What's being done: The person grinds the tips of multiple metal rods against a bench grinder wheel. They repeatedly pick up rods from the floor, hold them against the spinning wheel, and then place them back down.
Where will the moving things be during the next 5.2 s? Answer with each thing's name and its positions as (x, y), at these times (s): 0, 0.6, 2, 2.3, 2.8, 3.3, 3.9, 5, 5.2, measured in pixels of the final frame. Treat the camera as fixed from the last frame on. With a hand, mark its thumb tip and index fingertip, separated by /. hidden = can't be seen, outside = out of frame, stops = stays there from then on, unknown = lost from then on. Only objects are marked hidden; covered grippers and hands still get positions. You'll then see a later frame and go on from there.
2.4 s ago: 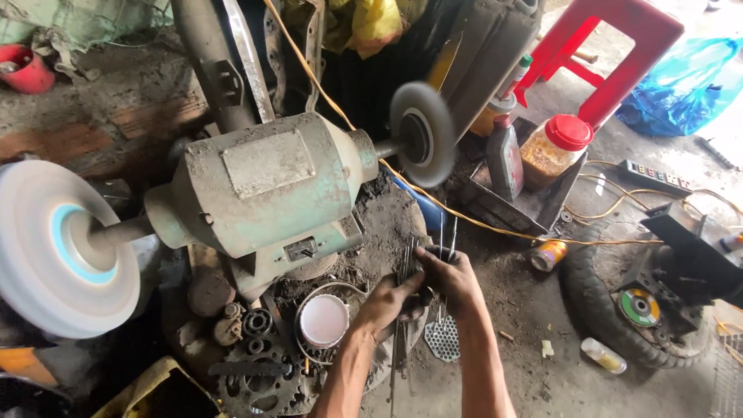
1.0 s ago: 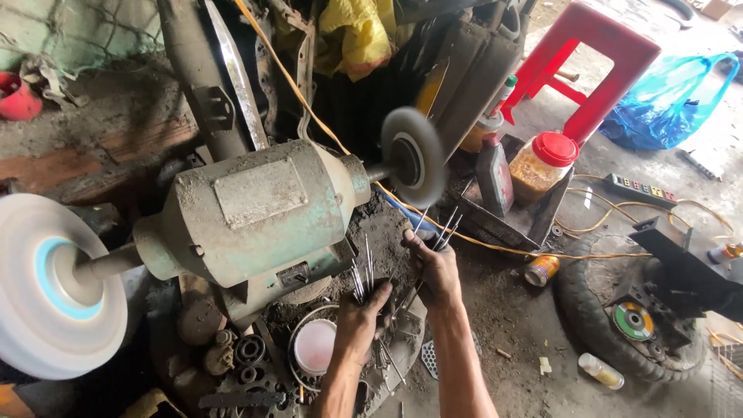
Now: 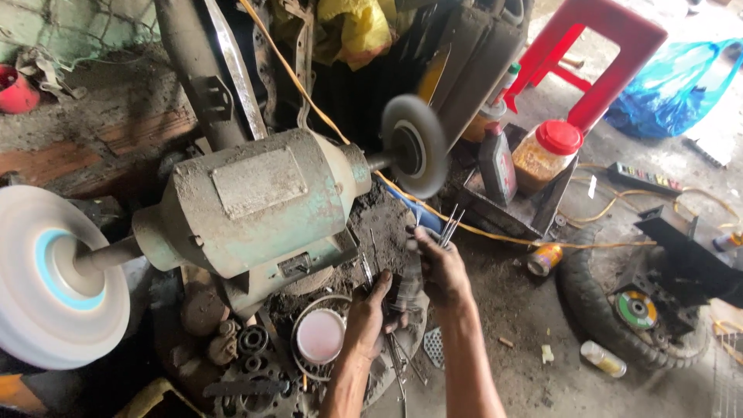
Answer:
bunch of thin metal spokes: (383, 316) (396, 331) (360, 299) (365, 306) (371, 302) (392, 299) (384, 312) (362, 307) (363, 308)
bunch of thin metal spokes: (437, 253) (424, 406) (423, 236) (425, 237) (437, 234) (462, 261) (443, 249) (431, 238) (431, 237)
left hand: (387, 273)/(399, 290) (412, 304)/(427, 321) (373, 276)/(387, 294) (384, 283)/(382, 272) (378, 277)/(385, 281) (405, 284)/(401, 274) (400, 280)/(401, 300) (374, 276)/(378, 270) (373, 274)/(378, 271)
right hand: (420, 229)/(417, 243) (417, 416)/outside (411, 217)/(409, 217) (410, 216)/(408, 215) (420, 217)/(410, 206) (451, 246)/(448, 251) (438, 228)/(427, 239) (416, 217)/(413, 215) (414, 213)/(412, 213)

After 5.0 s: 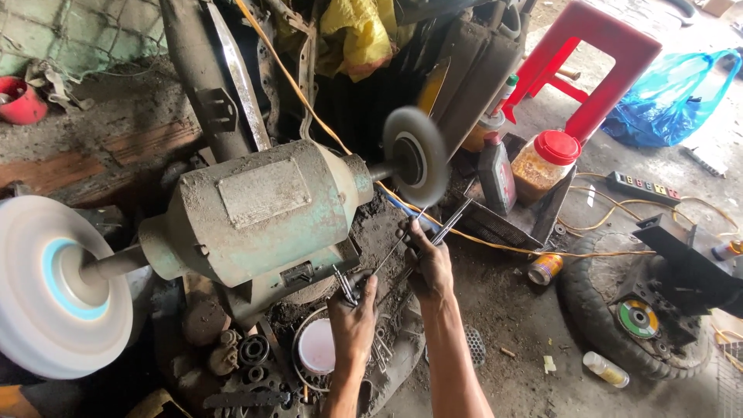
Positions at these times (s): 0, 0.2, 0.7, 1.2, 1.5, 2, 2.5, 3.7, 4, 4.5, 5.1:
bunch of thin metal spokes: (361, 316) (362, 317) (377, 331) (381, 302) (397, 311) (385, 321) (366, 308) (393, 310) (398, 327) (376, 310) (364, 313)
bunch of thin metal spokes: (430, 246) (429, 245) (436, 259) (439, 329) (443, 329) (442, 281) (429, 247) (464, 287) (446, 307) (445, 258) (426, 253)
left hand: (373, 284)/(377, 278) (372, 283)/(377, 280) (391, 298)/(405, 314) (394, 268)/(404, 286) (394, 280)/(411, 291) (397, 295)/(407, 302) (376, 285)/(382, 290) (405, 303)/(413, 309) (409, 305)/(424, 313) (389, 289)/(398, 297) (381, 290)/(381, 281)
right hand: (414, 225)/(412, 224) (412, 221)/(410, 221) (422, 238)/(413, 240) (411, 340)/(417, 346) (416, 322)/(417, 337) (423, 270)/(418, 266) (414, 229)/(405, 221) (449, 274)/(442, 271) (414, 296)/(411, 302) (426, 242)/(421, 240) (410, 230)/(401, 225)

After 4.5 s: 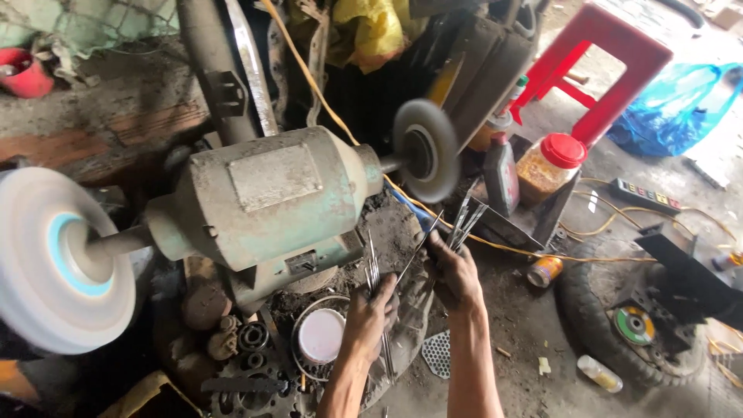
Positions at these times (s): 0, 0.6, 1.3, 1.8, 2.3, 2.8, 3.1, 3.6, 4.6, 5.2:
bunch of thin metal spokes: (378, 302) (367, 304) (371, 311) (375, 316) (385, 324) (373, 309) (369, 311) (373, 312) (410, 358) (423, 332)
bunch of thin metal spokes: (449, 253) (431, 247) (441, 253) (450, 267) (450, 261) (440, 243) (434, 242) (437, 240) (509, 297) (466, 307)
left hand: (392, 282)/(401, 290) (385, 282)/(384, 273) (395, 297)/(397, 298) (396, 296)/(401, 311) (404, 296)/(394, 296) (383, 278)/(391, 286) (377, 281)/(376, 274) (384, 285)/(390, 296) (446, 351)/(446, 339) (442, 320)/(442, 322)
right hand: (432, 236)/(426, 234) (416, 223)/(406, 218) (421, 236)/(421, 239) (451, 241)/(437, 243) (432, 237)/(424, 242) (424, 223)/(418, 218) (420, 218)/(416, 218) (421, 213)/(422, 222) (519, 272)/(510, 283) (470, 285)/(454, 283)

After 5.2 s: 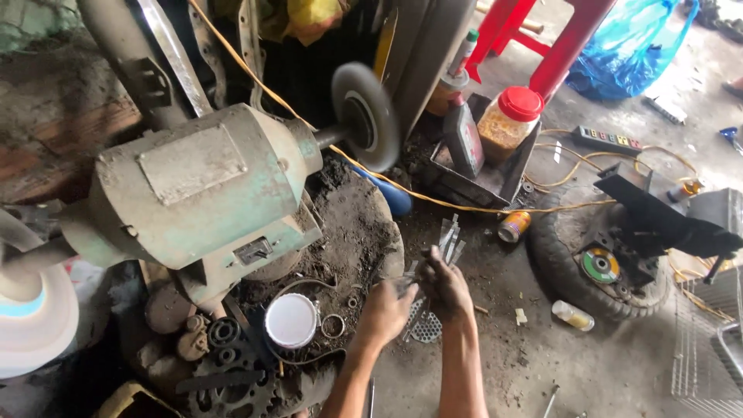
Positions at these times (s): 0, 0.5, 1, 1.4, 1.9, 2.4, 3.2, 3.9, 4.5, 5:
bunch of thin metal spokes: (395, 304) (382, 296) (352, 302) (327, 296) (332, 298) (340, 301) (372, 302) (340, 293) (340, 291) (344, 308)
bunch of thin metal spokes: (435, 273) (423, 275) (407, 231) (389, 217) (391, 218) (396, 219) (420, 279) (393, 218) (392, 213) (432, 253)
left hand: (411, 289)/(412, 292) (403, 288)/(407, 292) (362, 263)/(371, 269) (332, 262)/(337, 255) (336, 264)/(341, 260) (345, 263)/(355, 270) (393, 285)/(402, 276) (346, 255)/(349, 250) (352, 251)/(355, 264) (363, 273)/(372, 263)
right hand: (436, 252)/(422, 252) (396, 264)/(389, 266) (388, 217)/(381, 218) (371, 203)/(362, 196) (369, 197)/(366, 202) (378, 196)/(383, 201) (388, 274)/(381, 271) (375, 200)/(370, 199) (369, 191)/(372, 193) (421, 233)/(407, 233)

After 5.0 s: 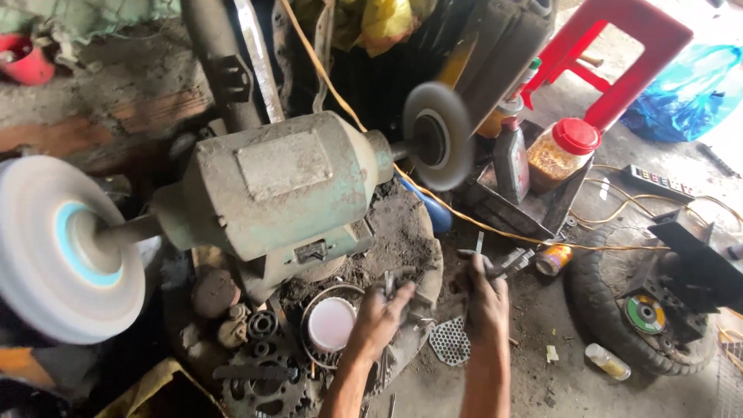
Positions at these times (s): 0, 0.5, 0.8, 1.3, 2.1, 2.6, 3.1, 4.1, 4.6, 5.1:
bunch of thin metal spokes: (385, 319) (414, 321) (392, 317) (375, 301) (383, 329) (410, 312) (415, 319) (374, 266) (377, 270) (394, 287)
bunch of thin metal spokes: (482, 279) (477, 285) (473, 252) (443, 242) (454, 279) (442, 307) (451, 310) (443, 234) (442, 233) (472, 262)
left hand: (410, 288)/(417, 278) (443, 304)/(454, 298) (409, 282)/(416, 277) (391, 266)/(394, 262) (397, 291)/(402, 294) (412, 255)/(440, 256) (435, 279)/(448, 287) (381, 266)/(391, 267) (395, 270)/(393, 263) (403, 286)/(413, 285)
right hand: (474, 256)/(457, 254) (450, 265)/(447, 275) (457, 227)/(456, 244) (428, 221)/(420, 218) (444, 258)/(432, 259) (401, 299)/(413, 314) (417, 300)/(423, 311) (427, 212)/(426, 211) (424, 210)/(429, 217) (469, 238)/(451, 240)

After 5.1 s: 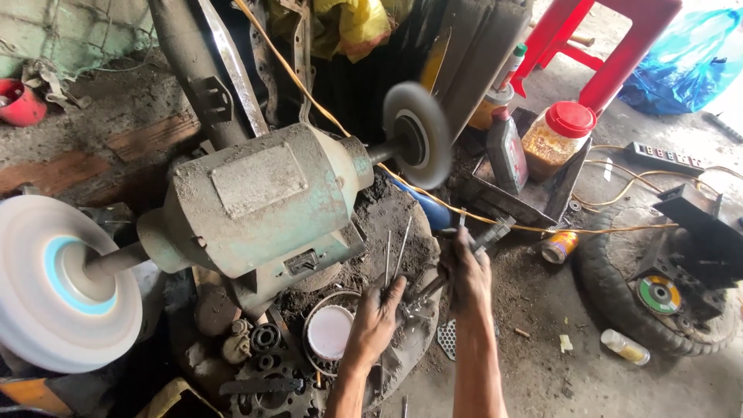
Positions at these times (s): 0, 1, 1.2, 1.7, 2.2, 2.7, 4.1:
bunch of thin metal spokes: (389, 288) (378, 267) (379, 265) (377, 278) (390, 288) (416, 285) (388, 253)
bunch of thin metal spokes: (464, 255) (433, 234) (434, 234) (431, 233) (466, 271) (459, 272) (431, 229)
left hand: (397, 287)/(409, 284) (386, 251)/(385, 245) (387, 249)/(394, 248) (396, 265)/(394, 261) (401, 282)/(413, 283) (422, 293)/(431, 291) (375, 263)/(386, 266)
right hand: (460, 232)/(442, 235) (409, 206)/(403, 208) (412, 204)/(404, 206) (407, 213)/(412, 215) (466, 246)/(440, 244) (432, 257)/(428, 264) (411, 206)/(414, 211)

